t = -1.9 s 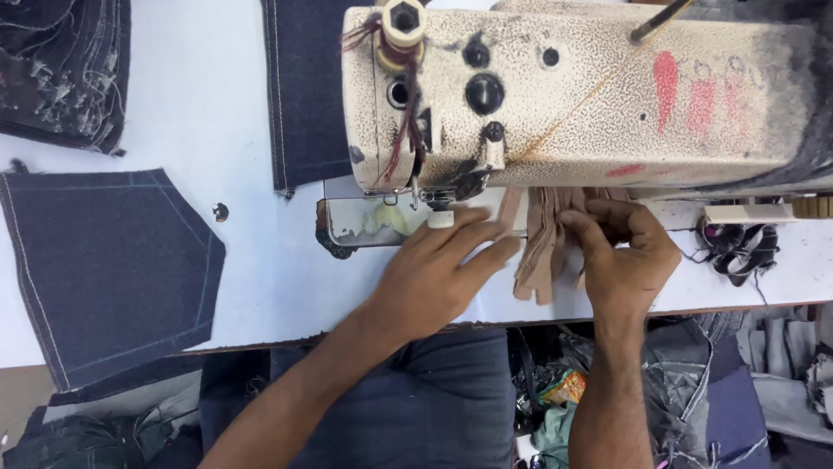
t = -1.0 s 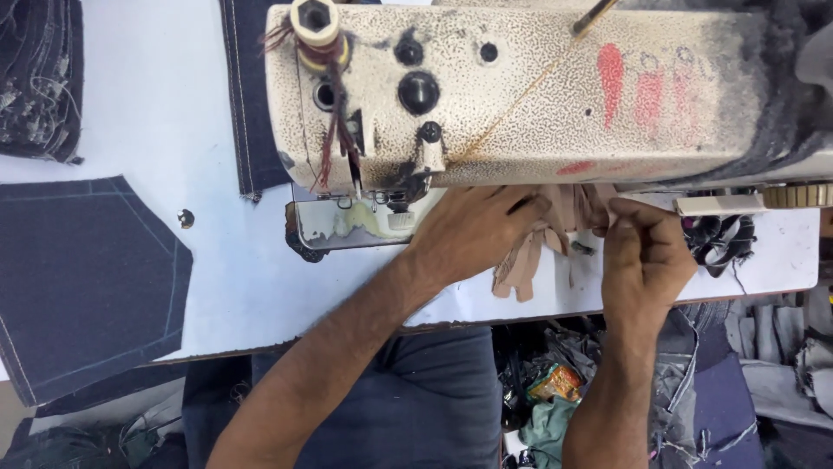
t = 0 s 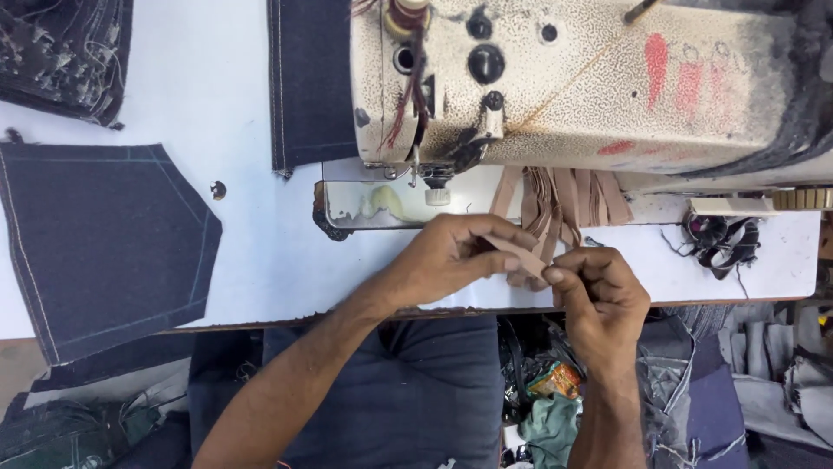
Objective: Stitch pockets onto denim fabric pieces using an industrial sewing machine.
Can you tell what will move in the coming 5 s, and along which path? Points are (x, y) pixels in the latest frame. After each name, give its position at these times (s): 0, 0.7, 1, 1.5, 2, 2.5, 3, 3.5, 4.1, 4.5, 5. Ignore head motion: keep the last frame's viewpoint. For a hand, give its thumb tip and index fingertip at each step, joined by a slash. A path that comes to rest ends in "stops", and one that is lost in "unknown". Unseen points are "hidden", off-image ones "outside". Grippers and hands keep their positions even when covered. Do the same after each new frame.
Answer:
pentagonal denim pocket piece: (107, 245) (107, 245) (107, 245) (107, 245) (107, 245) (107, 245) (107, 245) (107, 245) (107, 245) (129, 243) (147, 265)
tan fabric strip: (521, 257) (555, 221) (558, 203) (604, 201) (615, 214) (586, 320) (565, 302) (425, 276) (367, 275) (367, 264) (370, 263)
left hand: (516, 270)/(532, 247) (560, 200)/(553, 173) (551, 177)/(538, 148) (434, 293)/(437, 274) (521, 248)/(531, 221) (590, 169)/(596, 160) (579, 188)/(571, 182) (422, 252)/(427, 211) (364, 209)/(364, 192) (98, 222)/(11, 197) (44, 277)/(22, 274)
right hand: (554, 268)/(563, 265) (565, 237)/(574, 216) (587, 212)/(587, 205) (586, 184)/(594, 185) (634, 211)/(638, 215) (584, 329)/(575, 326) (566, 319)/(554, 317) (432, 277)/(426, 274) (367, 265)/(373, 218) (362, 265)/(370, 217) (360, 276)/(370, 221)

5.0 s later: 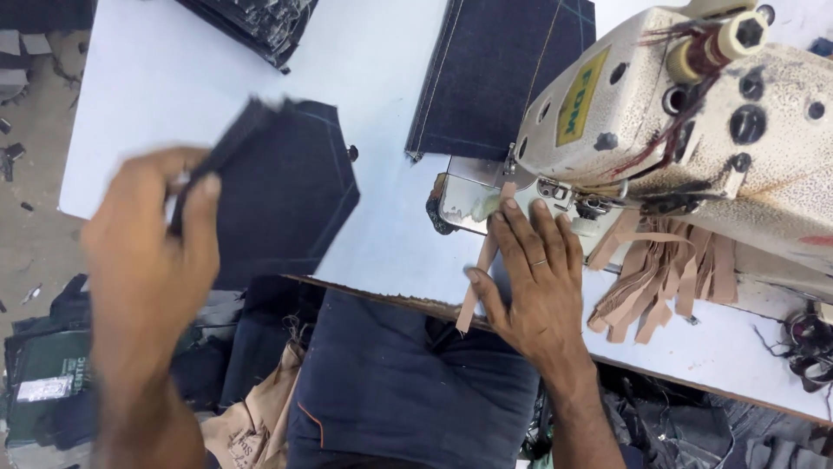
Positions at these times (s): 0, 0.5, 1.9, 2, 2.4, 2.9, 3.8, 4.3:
pentagonal denim pocket piece: (271, 195) (459, 254) (471, 278) (471, 278) (472, 271) (465, 266) (469, 248) (470, 237)
tan fabric strip: (484, 261) (507, 185) hidden hidden hidden hidden hidden hidden
left hand: (208, 182)/(191, 173) (434, 235)/(420, 176) (491, 205)/(503, 196) (491, 204)/(503, 195) (490, 203)/(505, 194) (484, 223)/(503, 197) (481, 226)/(496, 183) (485, 212)/(499, 174)
right hand: (470, 269)/(497, 219) (460, 286)/(507, 212) (482, 282)/(498, 229) (482, 281)/(497, 229) (483, 283)/(496, 231) (499, 291)/(545, 226) (489, 233)/(505, 194) (497, 225)/(516, 183)

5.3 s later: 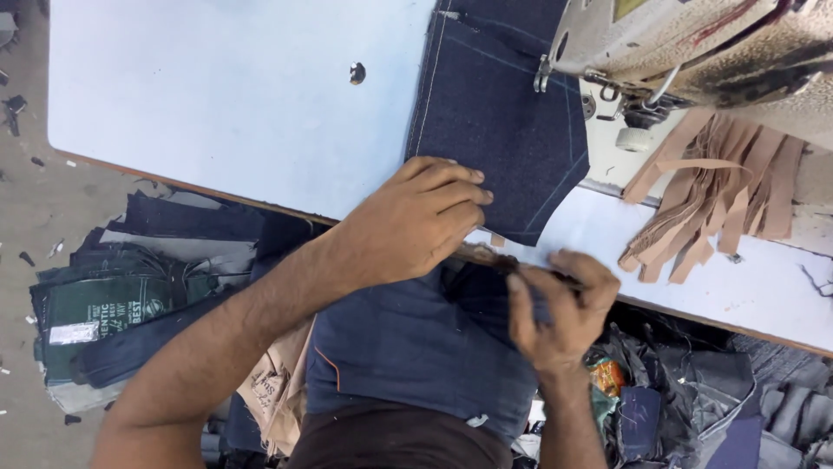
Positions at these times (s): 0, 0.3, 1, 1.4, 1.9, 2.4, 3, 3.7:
pentagonal denim pocket piece: (495, 130) (511, 128) (497, 130) (495, 129) (496, 117) (500, 71) outside outside
left hand: (471, 233)/(478, 215) (477, 241)/(480, 221) (467, 242)/(477, 225) (468, 242)/(478, 223) (467, 240)/(483, 217) (472, 201)/(499, 179) (504, 123)/(521, 103) (519, 73)/(531, 52)
right hand: (511, 276)/(528, 270) (472, 274)/(491, 249) (474, 273)/(492, 251) (474, 272)/(490, 251) (486, 258)/(506, 225) (502, 226)/(518, 190) (525, 154)/(547, 118) (548, 115)/(572, 107)

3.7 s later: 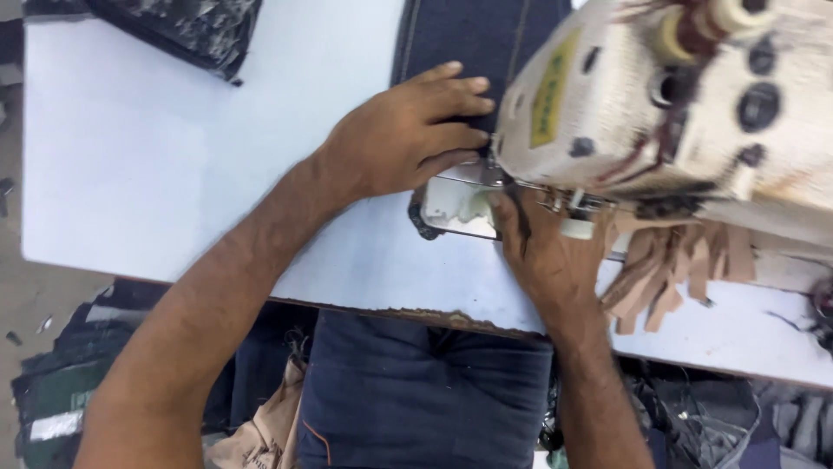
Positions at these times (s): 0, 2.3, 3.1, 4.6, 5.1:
pentagonal denim pocket piece: (482, 52) (425, 72) stops
left hand: (466, 162)/(475, 142) outside outside unknown
right hand: (498, 195)/(519, 186) (463, 272)/(481, 230) (465, 275)/(483, 238) (467, 278)/(484, 237) (470, 271)/(489, 233)

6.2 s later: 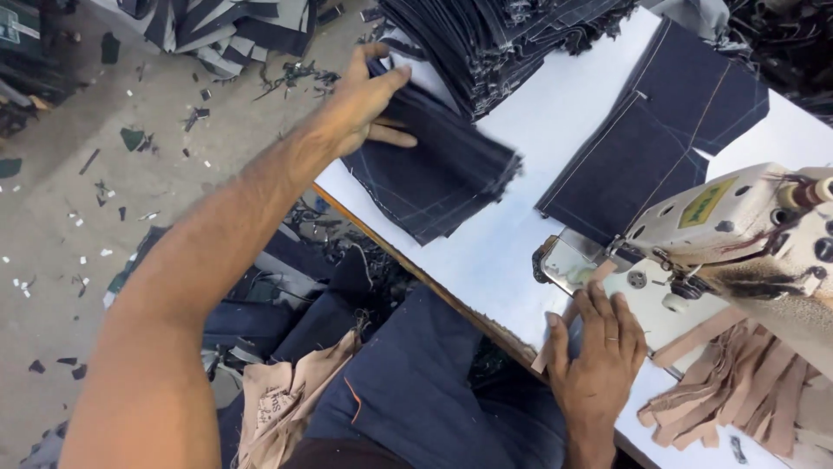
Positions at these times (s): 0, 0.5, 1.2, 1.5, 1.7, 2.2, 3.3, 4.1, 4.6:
tan fabric strip: (570, 313) (563, 313) (566, 308) (564, 308) (561, 312) (551, 320) (598, 277) (599, 277) hidden
small stack of denim pockets: (429, 163) (433, 167) (387, 171) (384, 158) (376, 159) (376, 152) stops
chalk-marked denim pocket piece: hidden hidden (399, 175) (400, 163) (393, 165) (404, 177) (513, 291) (556, 319) (559, 318)
left hand: (405, 80)/(379, 41) (444, 165)/(491, 110) (378, 136)/(354, 90) (387, 125)/(368, 91) (380, 126)/(366, 91) (393, 123)/(387, 114) (543, 255)/(553, 234) (590, 267)/(609, 267) (596, 269)/(610, 268)
right hand: (552, 318)/(581, 295) (547, 316)/(574, 295) (548, 311)/(577, 289) (548, 312)/(576, 293) (543, 315)/(575, 296) (536, 322)/(569, 292) (567, 350)/(585, 307) (555, 340)/(584, 312) (554, 344)/(580, 317)

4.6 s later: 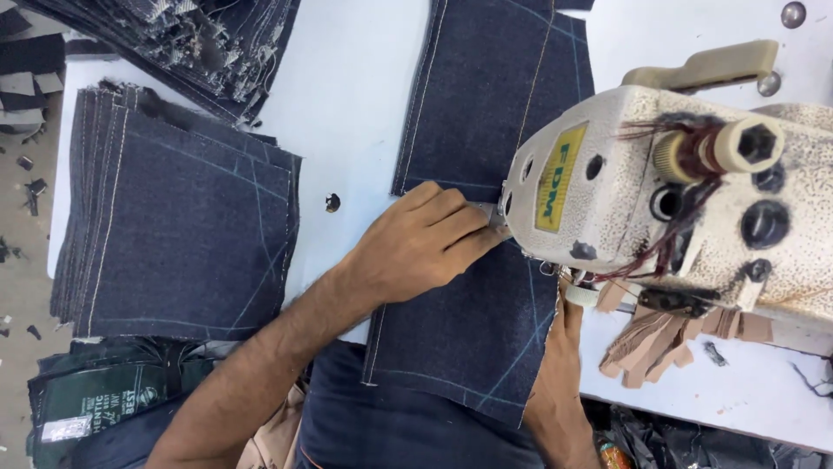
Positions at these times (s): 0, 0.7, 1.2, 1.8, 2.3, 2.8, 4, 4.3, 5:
chalk-marked denim pocket piece: (462, 326) (456, 322) (453, 332) (461, 322) (457, 312) (457, 298) (462, 254) (461, 257) (458, 249)
left hand: (482, 238)/(498, 228) (475, 230)/(485, 219) (478, 252)/(481, 246) (479, 235)/(498, 213) (472, 276)/(491, 243) (474, 285)/(482, 237) (415, 375)/(455, 322) (421, 351)/(438, 333) (434, 362)/(443, 346)
right hand: (486, 328)/(503, 279) (488, 329)/(502, 285) (478, 337)/(495, 291) (479, 331)/(495, 285) (482, 348)/(498, 292) (484, 291)/(499, 250) (489, 360)/(493, 326) (491, 366)/(494, 343) (450, 371)/(465, 352)

